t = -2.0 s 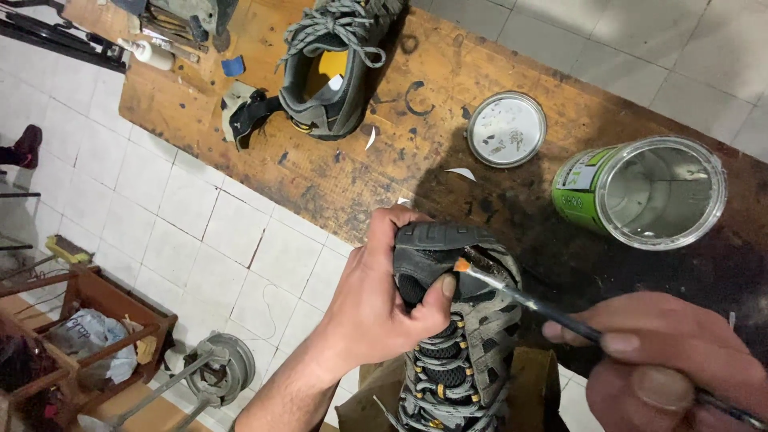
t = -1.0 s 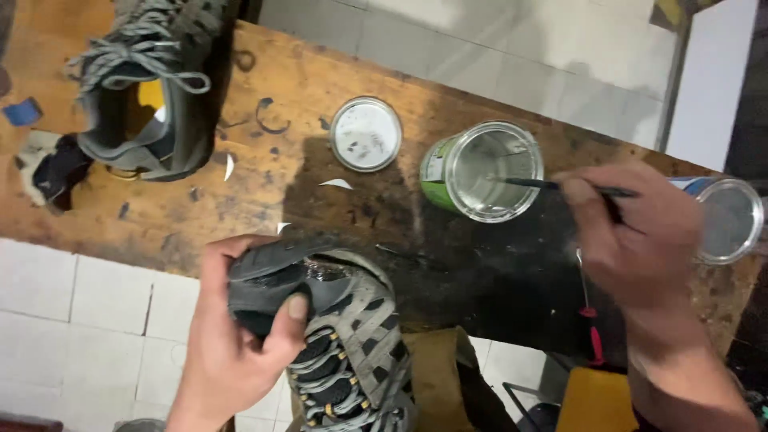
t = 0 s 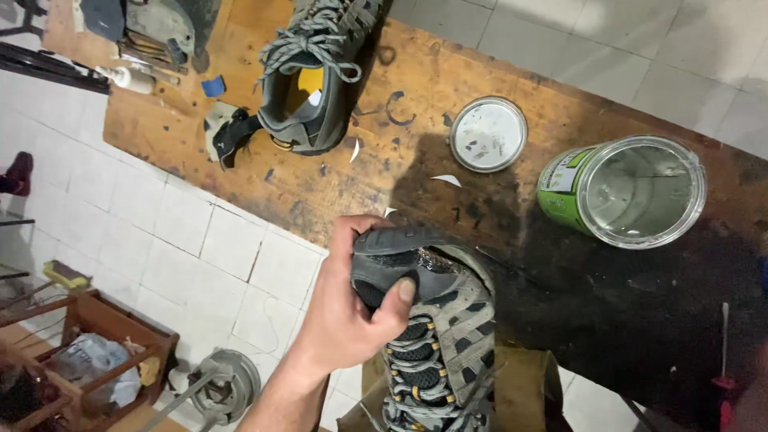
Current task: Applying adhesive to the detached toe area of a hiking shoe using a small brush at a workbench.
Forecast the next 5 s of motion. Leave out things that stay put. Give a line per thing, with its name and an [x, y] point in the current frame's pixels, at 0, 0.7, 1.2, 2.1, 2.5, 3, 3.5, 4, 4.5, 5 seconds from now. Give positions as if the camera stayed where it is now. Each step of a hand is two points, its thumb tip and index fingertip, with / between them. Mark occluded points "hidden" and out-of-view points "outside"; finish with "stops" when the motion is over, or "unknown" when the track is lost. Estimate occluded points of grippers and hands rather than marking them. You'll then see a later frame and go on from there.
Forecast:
small brush with dark handle: [651, 248] [535, 313] [528, 330] [520, 340] [519, 349] [521, 362] [533, 358] [518, 365] [522, 359] [520, 356]
left hand: [403, 290]/[389, 232] [402, 299]/[388, 237] [404, 300]/[388, 238] [406, 301]/[389, 239] [406, 302]/[388, 238] [406, 303]/[390, 240] [411, 304]/[390, 240] stops
right hand: [737, 331]/[731, 336] [550, 318]/[573, 310] [556, 355]/[560, 342] [545, 371]/[552, 355] [536, 369]/[553, 372] [541, 407]/[539, 398] [552, 415]/[554, 391] [534, 417]/[530, 396] [535, 421]/[533, 394] [528, 392]/[534, 382]

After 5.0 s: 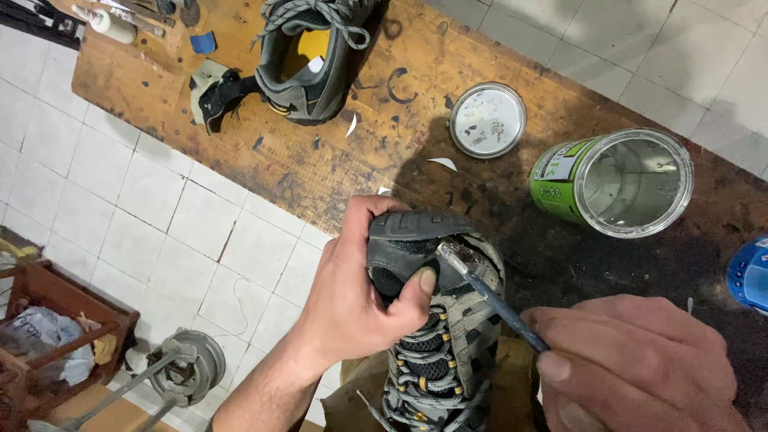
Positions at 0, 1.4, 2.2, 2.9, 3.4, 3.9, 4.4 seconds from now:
gray hiking shoe: [442, 336] [440, 338] [438, 336] [436, 334] [438, 330] [412, 308] [421, 340]
small brush with dark handle: [529, 337] [532, 346] [549, 331] [557, 341] [575, 327] [694, 305] [740, 273]
left hand: [423, 282]/[401, 215] [419, 286]/[400, 217] [419, 283]/[398, 215] [411, 277]/[394, 213] [404, 271]/[393, 210] [382, 213]/[377, 182] [395, 252]/[394, 212]
right hand: [536, 373]/[544, 363] [536, 374]/[552, 362] [579, 354]/[579, 329] [587, 365]/[599, 363] [604, 335]/[601, 324] outside outside

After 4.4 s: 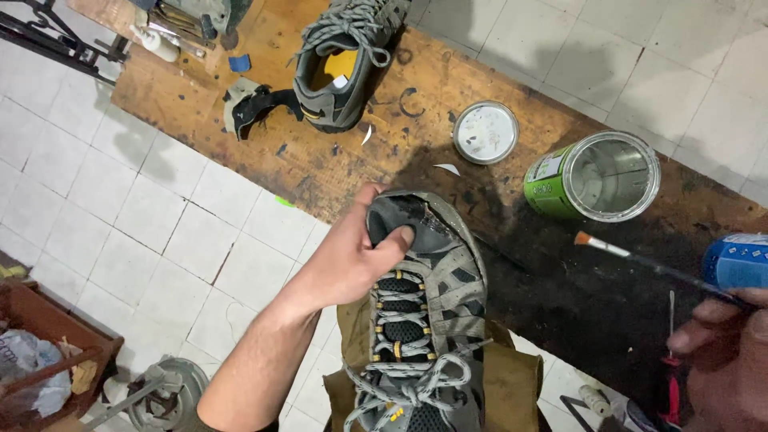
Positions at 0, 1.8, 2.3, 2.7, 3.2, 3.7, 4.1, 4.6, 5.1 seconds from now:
gray hiking shoe: [424, 318] [434, 324] stops
small brush with dark handle: [686, 278] hidden [529, 280] [519, 263] [521, 271] [506, 267] [498, 270] [506, 266] [487, 256]
left hand: [405, 239]/[403, 207] [415, 245]/[411, 223] [415, 256]/[412, 227] [417, 258]/[412, 228] [420, 257]/[416, 226] stops
right hand: outside/[751, 292] [751, 414]/[705, 382] [586, 308]/[568, 303] [546, 279]/[547, 283] [543, 293]/[541, 289] [536, 287]/[529, 285] [521, 291]/[523, 290] [531, 291]/[530, 288] [520, 283]/[518, 276]

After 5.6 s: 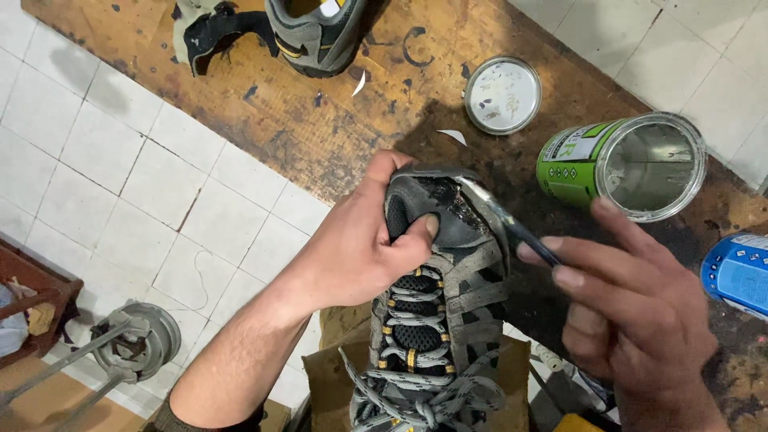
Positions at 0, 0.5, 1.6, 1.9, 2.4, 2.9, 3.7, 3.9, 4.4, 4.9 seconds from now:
small brush with dark handle: [535, 245] [512, 246] [505, 261] [530, 273] [536, 268] [536, 270] [515, 264] [531, 272] [534, 291] [528, 291]
right hand: [562, 294]/[556, 279] [550, 277]/[540, 272] [526, 311]/[537, 292] [549, 325]/[561, 312] [558, 306]/[567, 299] [554, 315]/[563, 301] [532, 310]/[541, 296] [543, 313]/[554, 303] [544, 345]/[558, 329] [534, 341]/[553, 327]

